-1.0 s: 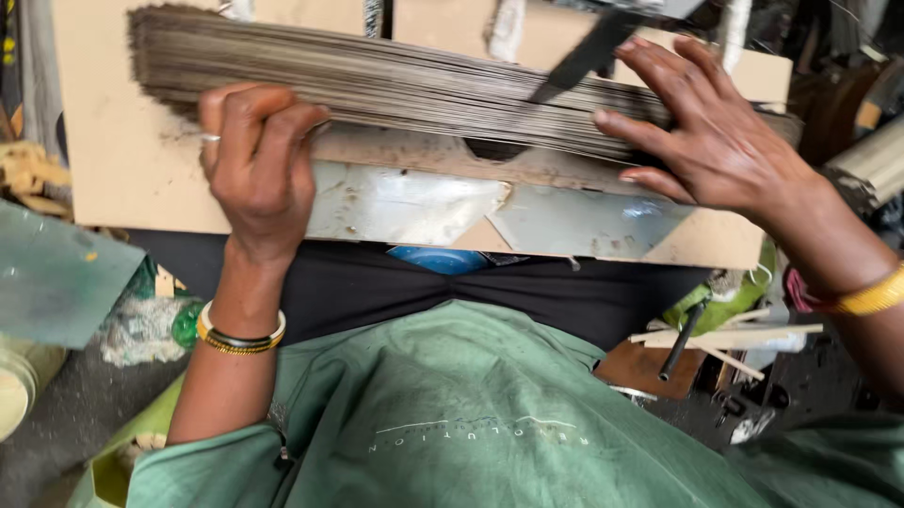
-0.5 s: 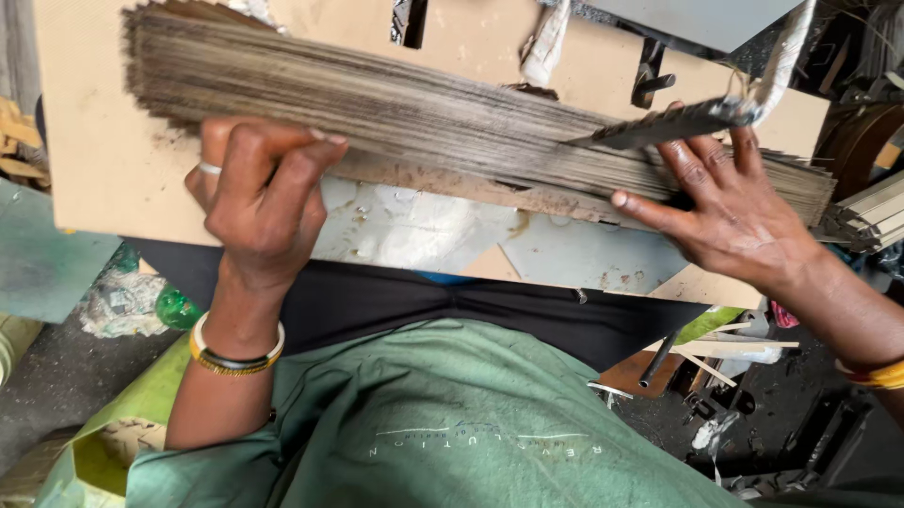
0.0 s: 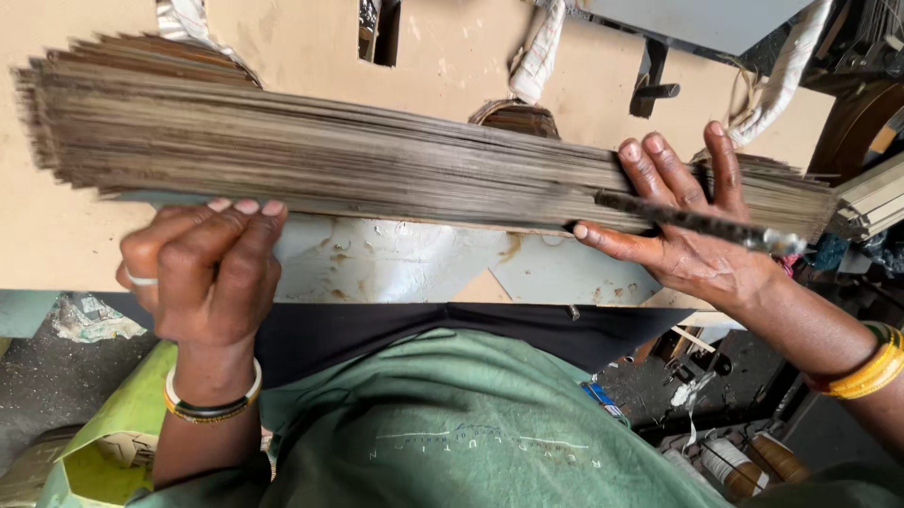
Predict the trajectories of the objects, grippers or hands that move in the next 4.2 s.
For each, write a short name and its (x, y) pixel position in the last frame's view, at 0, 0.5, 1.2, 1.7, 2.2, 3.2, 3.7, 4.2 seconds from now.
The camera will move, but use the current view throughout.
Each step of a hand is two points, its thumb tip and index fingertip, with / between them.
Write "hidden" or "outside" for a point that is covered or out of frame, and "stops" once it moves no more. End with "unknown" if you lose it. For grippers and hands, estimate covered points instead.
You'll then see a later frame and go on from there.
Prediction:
notched trapezoidal steel sheet: (480, 254) (480, 254) (480, 254) (476, 237) (481, 256) (387, 284) (380, 197) (440, 172)
left hand: (271, 194)/(278, 205) (268, 243)/(273, 238) (264, 161)/(269, 164) (449, 274)/(452, 207) (450, 293)/(454, 227) (77, 260)/(59, 272) outside unknown
right hand: (644, 205)/(575, 224) (600, 239)/(558, 214) (623, 182)/(559, 179) (494, 286)/(534, 225) (500, 297)/(543, 237) (533, 272)/(527, 269) (536, 228)/(547, 219) (572, 237)/(583, 220)

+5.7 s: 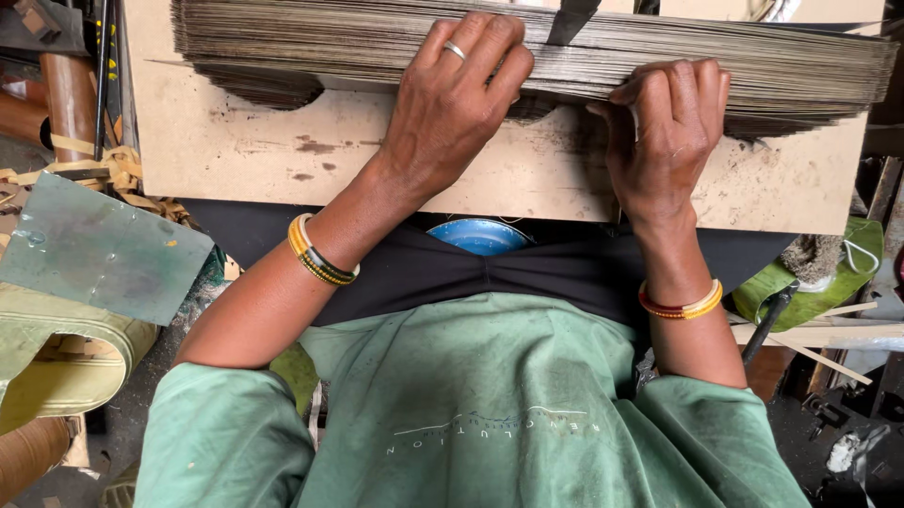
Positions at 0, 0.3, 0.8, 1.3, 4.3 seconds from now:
knife with black wrapped handle: (572, 17) (572, 17) (807, 45) (649, 204) (746, 36)
left hand: (500, 68)/(511, 59) (509, 62)/(516, 68) (513, 72)/(523, 57) (508, 78)/(514, 77) (428, 113)/(437, 16)
right hand: (607, 100)/(632, 106) (609, 95)/(662, 80) (762, 65)/(782, 53) (662, 212)/(659, 211) (643, 119)/(696, 45)

